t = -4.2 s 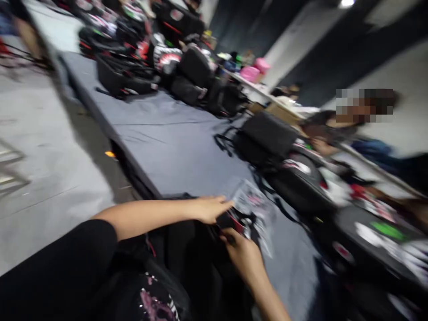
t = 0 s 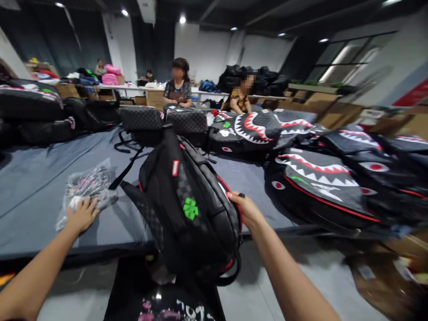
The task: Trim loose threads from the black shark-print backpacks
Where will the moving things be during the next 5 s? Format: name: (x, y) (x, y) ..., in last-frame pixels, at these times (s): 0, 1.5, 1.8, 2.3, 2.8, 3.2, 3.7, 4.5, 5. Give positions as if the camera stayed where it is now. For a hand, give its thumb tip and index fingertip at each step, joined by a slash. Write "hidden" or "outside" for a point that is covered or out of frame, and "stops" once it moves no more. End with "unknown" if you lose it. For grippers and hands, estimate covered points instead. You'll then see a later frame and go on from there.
black checkered shark-print backpack: hidden (171, 207) (163, 220) (173, 227) (151, 232) (154, 227) (165, 213) (152, 213) (152, 212)
green pen-shaped thread trimmer: hidden (206, 200) (192, 217) (216, 220) (194, 236) (194, 236) (220, 232) (197, 220) (196, 219)
clear plastic bag of tags: (87, 189) (106, 187) (124, 182) stops
left hand: (98, 210)/(98, 201) (130, 200)/(118, 190) (138, 194)/(134, 189) (170, 175)/(161, 171) (172, 203)/(174, 195) (185, 214)/(176, 207) (179, 206)/(173, 203) (176, 207)/(170, 207) (175, 208)/(170, 208)

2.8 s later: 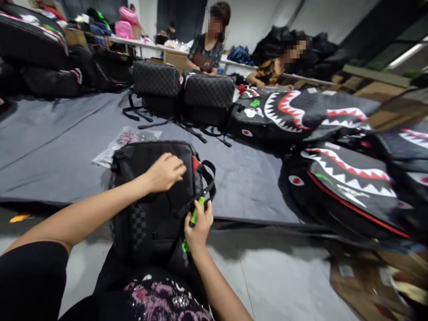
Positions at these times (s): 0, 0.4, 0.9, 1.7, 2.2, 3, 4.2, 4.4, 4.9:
black checkered shark-print backpack: (155, 201) (154, 198) (164, 188) (155, 189) (155, 188) (154, 189) (98, 210) (103, 203) (115, 207)
green pen-shaped thread trimmer: (197, 211) (197, 212) (230, 214) (204, 197) (203, 196) (204, 194) (159, 159) (171, 164) (194, 174)
clear plastic bag of tags: (124, 145) (124, 145) (124, 145) (124, 145) (124, 145) (124, 145) (124, 145) (136, 141) (182, 159)
left hand: (180, 177)/(183, 169) (191, 190)/(182, 181) (187, 181)/(181, 177) (184, 181)/(177, 180) (183, 182)/(177, 181) (183, 182)/(176, 182) (89, 191)/(88, 198) (88, 187)/(95, 190) (128, 177)/(126, 181)
right hand: (192, 214)/(194, 202) (191, 214)/(194, 202) (216, 208)/(225, 199) (195, 188)/(195, 192) (195, 187)/(194, 192) (194, 187)/(194, 192) (156, 159)/(157, 156) (143, 162)/(135, 159) (198, 176)/(193, 170)

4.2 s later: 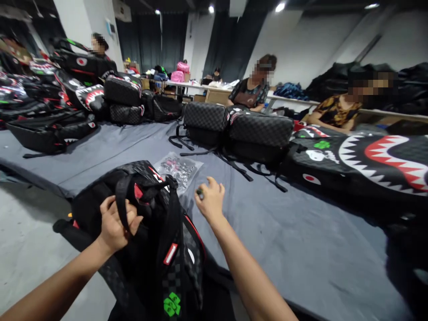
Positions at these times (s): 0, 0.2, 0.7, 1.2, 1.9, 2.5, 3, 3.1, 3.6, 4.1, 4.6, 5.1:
black checkered shark-print backpack: (140, 236) (146, 230) (155, 237) (200, 244) (201, 245) (192, 235) (198, 256) (204, 259) (212, 295) (204, 267) (210, 287) (212, 276)
green pen-shaped thread trimmer: (201, 192) (212, 199) (235, 216) (243, 247) (275, 297) (265, 281) (247, 292) (259, 314) (223, 295) (232, 261) (233, 264) (221, 254)
clear plastic bag of tags: (178, 169) (179, 168) (222, 195) (238, 198) stops
left hand: (138, 214)/(135, 220) (137, 208)/(141, 213) (173, 207)/(169, 210) (235, 203)/(224, 205) (222, 252)/(214, 250) (214, 244)/(213, 244) (215, 256)/(200, 238) (220, 270)/(199, 252) (200, 235)/(211, 205) (202, 239)/(220, 206) (203, 237)/(217, 205) (201, 234)/(215, 204)
right hand: (198, 191)/(198, 188) (181, 189)/(174, 184) (241, 220)/(234, 211) (243, 247)/(243, 229) (254, 285)/(266, 270) (250, 265)/(247, 257) (232, 278)/(242, 259) (228, 293)/(237, 268) (210, 283)/(206, 266) (223, 258)/(220, 246) (224, 260)/(215, 250) (213, 254)/(205, 245)

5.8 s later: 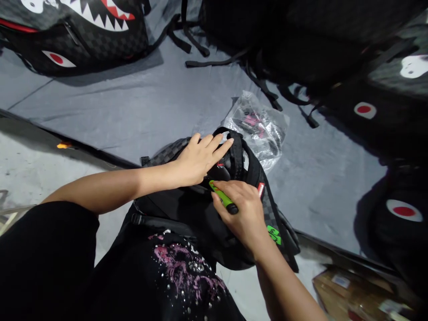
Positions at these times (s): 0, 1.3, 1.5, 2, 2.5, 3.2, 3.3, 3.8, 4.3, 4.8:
black checkered shark-print backpack: (211, 205) (208, 208) (210, 207) (215, 209) (216, 214) (213, 204) (213, 204) (207, 206) (208, 203) (207, 207)
green pen-shaped thread trimmer: (223, 197) (224, 195) (224, 195) (212, 192) (213, 195) (200, 188) (202, 189) (197, 187) (200, 188) (224, 195)
left hand: (206, 170)/(231, 139) (209, 171)/(229, 139) (208, 173)/(231, 139) (187, 174)/(219, 138) (177, 168)/(203, 129) (179, 165)/(201, 132) (179, 165)/(201, 132) (178, 164)/(199, 132) (177, 165)/(200, 133) (177, 165)/(195, 134)
right hand: (214, 192)/(211, 184) (214, 187)/(211, 183) (215, 187)/(211, 184) (202, 188)/(199, 181) (205, 193)/(203, 185) (192, 185)/(191, 180) (192, 184)/(192, 178) (190, 185)/(188, 178) (192, 186)/(189, 177) (219, 189)/(211, 186)

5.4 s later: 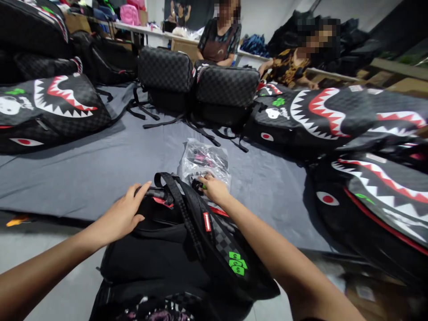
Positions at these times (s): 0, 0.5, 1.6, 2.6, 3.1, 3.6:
black checkered shark-print backpack: (181, 254) (166, 241) (166, 257) (166, 249) (197, 250) hidden
green pen-shaped thread trimmer: (203, 185) hidden (176, 222) (209, 273) (235, 314) (355, 72)
left hand: (139, 212)/(148, 183) (138, 219)/(149, 182) (139, 216)/(149, 181) (133, 229)/(113, 196) (166, 245)/(175, 209) unknown
right hand: (202, 189)/(199, 178) (207, 188)/(202, 191) (177, 223)/(167, 222) (137, 220)/(135, 220) outside/(210, 296) (317, 90)/(312, 66)

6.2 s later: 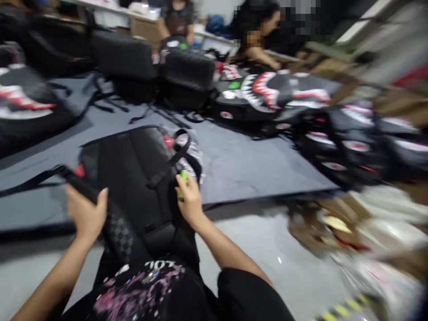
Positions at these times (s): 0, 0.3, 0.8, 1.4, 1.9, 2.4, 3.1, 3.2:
green pen-shaped thread trimmer: (183, 183) (183, 185) (178, 192) (182, 201) (182, 202) (208, 201) (187, 177) (187, 177)
right hand: (179, 189)/(176, 175) (181, 188)/(179, 174) (178, 196)/(175, 184) (178, 203)/(179, 192) (179, 203)/(178, 192) (197, 196)/(204, 186) (177, 172)/(177, 173) (176, 172)/(176, 174)

